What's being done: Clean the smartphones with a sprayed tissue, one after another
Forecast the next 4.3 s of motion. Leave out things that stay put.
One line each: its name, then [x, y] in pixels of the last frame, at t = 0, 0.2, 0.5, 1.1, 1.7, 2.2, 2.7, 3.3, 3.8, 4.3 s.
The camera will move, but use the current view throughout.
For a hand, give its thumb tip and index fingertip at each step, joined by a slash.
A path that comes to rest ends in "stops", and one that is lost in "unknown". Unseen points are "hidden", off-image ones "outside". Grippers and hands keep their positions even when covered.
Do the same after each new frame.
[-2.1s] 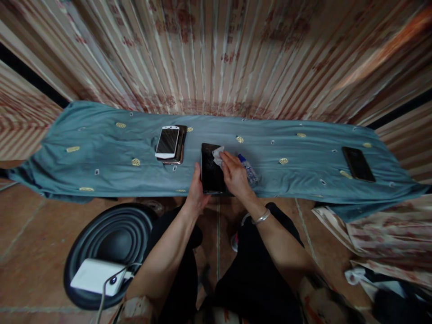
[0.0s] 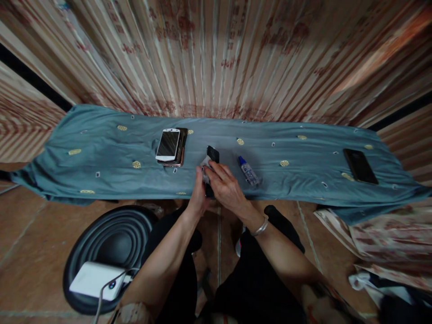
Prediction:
blue-purple gradient smartphone: [212, 169] [214, 172] [217, 177] [214, 174] [211, 173] [215, 177] [211, 172] [214, 173] [210, 168] [208, 168]
crumpled white tissue: [206, 166] [206, 160] [211, 155] [217, 154] [205, 164] [215, 156] [215, 160] [210, 164] [204, 176] [204, 183]
left hand: [199, 167]/[212, 163] [204, 169]/[212, 160] [210, 170]/[214, 163] [202, 167]/[216, 159] [195, 167]/[211, 160] [204, 167]/[216, 161] [196, 165]/[214, 161] [199, 167]/[216, 162] [193, 165]/[213, 165] [189, 165]/[214, 161]
right hand: [212, 178]/[201, 168] [214, 171]/[205, 161] [218, 164]/[210, 152] [223, 161]/[217, 149] [213, 175]/[203, 162] [221, 167]/[213, 154] [222, 170]/[214, 157] [218, 175]/[208, 161] [212, 188]/[200, 176] [211, 197]/[199, 186]

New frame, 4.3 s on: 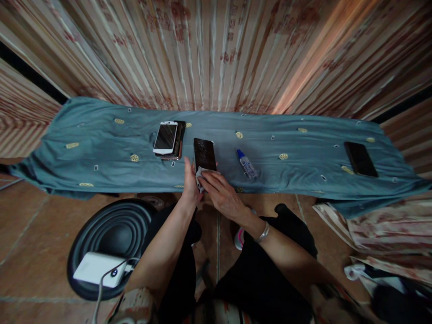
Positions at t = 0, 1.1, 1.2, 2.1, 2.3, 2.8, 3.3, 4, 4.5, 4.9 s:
blue-purple gradient smartphone: [205, 161] [216, 166] [218, 167] [219, 170] [220, 171] [222, 171] [220, 175] [216, 176] [216, 177] [210, 175]
crumpled white tissue: [201, 176] [224, 154] [229, 153] [232, 161] [232, 163] [225, 160] [223, 155] [219, 152] [222, 153] [215, 160]
left hand: [186, 158]/[211, 154] [200, 158]/[218, 158] [202, 159]/[219, 160] [230, 180]/[210, 157] [231, 181]/[210, 157] [231, 174]/[222, 158] [224, 169]/[227, 165] [215, 165]/[224, 165] [213, 164]/[225, 164] [206, 163]/[218, 160]
right hand: [209, 189]/[197, 179] [229, 163]/[222, 153] [231, 159]/[225, 151] unknown

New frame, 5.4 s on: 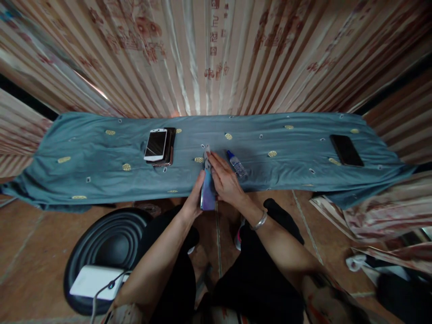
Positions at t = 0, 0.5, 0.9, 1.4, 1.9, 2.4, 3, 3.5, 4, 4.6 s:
blue-purple gradient smartphone: [208, 183] [205, 181] [207, 180] [204, 177] [197, 173] [194, 173] [191, 173] [206, 178] [212, 181] [207, 177]
crumpled white tissue: [207, 155] [211, 158] [205, 161] [201, 163] [202, 174] [203, 184] [198, 181] [209, 165] [218, 158] [214, 165]
left hand: [203, 172]/[216, 169] [199, 168]/[215, 167] [201, 168]/[211, 165] [198, 166]/[209, 164] [194, 160]/[201, 167] [183, 159]/[197, 164] [177, 162]/[199, 163] [199, 167]/[212, 163] [205, 171]/[217, 171] [197, 168]/[211, 167]
right hand: [213, 170]/[204, 153] [214, 168]/[207, 155] [211, 174]/[201, 160] [209, 176]/[196, 162] [210, 187]/[199, 180] [206, 192]/[201, 186] [206, 191]/[194, 185] [215, 176]/[204, 163] [220, 167]/[214, 154] [216, 168]/[210, 160]

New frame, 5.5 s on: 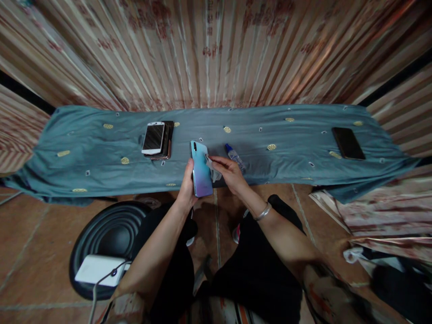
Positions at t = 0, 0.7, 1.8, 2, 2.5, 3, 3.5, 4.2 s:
blue-purple gradient smartphone: [201, 169] [200, 171] [195, 174] [195, 175] [194, 168] [191, 166] [195, 165] [209, 180]
crumpled white tissue: [213, 167] [212, 171] [213, 177] [213, 178] [213, 186] [213, 190] [194, 184] [207, 160]
left hand: [191, 157]/[205, 159] [190, 156]/[204, 159] [187, 159]/[199, 163] [189, 158]/[200, 163] [183, 154]/[197, 155] [177, 154]/[190, 154] [187, 158]/[199, 160] [205, 168]/[202, 158]
right hand: [209, 163]/[208, 159] [207, 163]/[208, 160] [208, 170]/[208, 166] [208, 171]/[208, 167] [208, 179]/[206, 175] [210, 185]/[203, 183] [206, 192]/[192, 183] [214, 175]/[204, 161]

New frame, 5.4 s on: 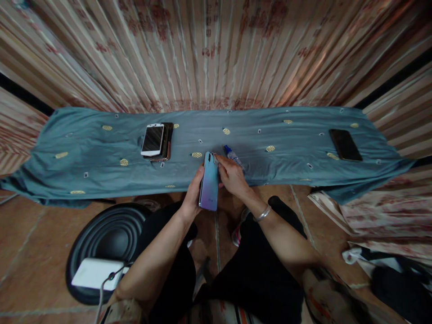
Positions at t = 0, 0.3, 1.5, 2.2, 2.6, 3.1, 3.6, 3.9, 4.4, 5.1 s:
blue-purple gradient smartphone: [209, 182] [209, 181] [207, 182] [206, 182] [205, 181] [205, 179] [206, 178] [202, 177] [198, 174] [190, 172]
crumpled white tissue: [215, 157] [216, 157] [206, 159] [209, 157] [210, 158] [210, 162] [205, 164] [200, 169] [189, 197] [200, 192]
left hand: [203, 167]/[211, 161] [204, 166]/[211, 161] [203, 168]/[207, 160] [200, 168]/[207, 161] [199, 166]/[205, 160] [196, 165]/[202, 158] [199, 166]/[203, 159] [194, 165]/[204, 162] [189, 164]/[203, 167] [177, 162]/[194, 158]
right hand: [220, 165]/[211, 155] [220, 166]/[212, 154] [213, 169]/[204, 156] [215, 167]/[206, 154] [215, 167]/[207, 154] [216, 173]/[206, 162] [212, 178]/[199, 166] [207, 182]/[194, 170] [193, 203]/[185, 198] [204, 197]/[197, 192]

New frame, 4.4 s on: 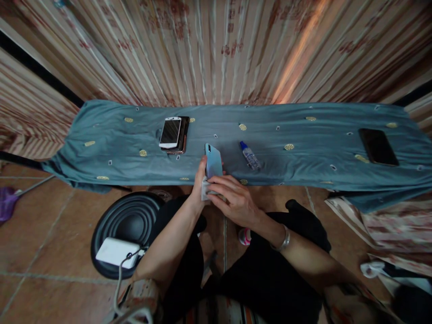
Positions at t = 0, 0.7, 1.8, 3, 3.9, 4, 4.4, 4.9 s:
blue-purple gradient smartphone: [213, 168] [205, 165] [220, 172] [226, 174] [221, 177] [220, 177] [220, 167] [224, 169]
crumpled white tissue: [205, 189] [215, 185] [232, 174] [236, 152] [218, 154] [219, 154] [226, 161] [236, 157]
left hand: [204, 157]/[219, 161] [193, 154]/[210, 152] [212, 157]/[223, 162] [220, 161]/[235, 168] [220, 162]/[223, 155] [219, 162]/[221, 154] [225, 164]/[211, 150] [209, 154]/[214, 152]
right hand: [209, 195]/[201, 190] [219, 190]/[212, 185] [230, 168]/[228, 165] [238, 154]/[230, 148] [225, 163]/[213, 159] [225, 163]/[215, 158] [225, 158]/[225, 151] [234, 154]/[233, 151]

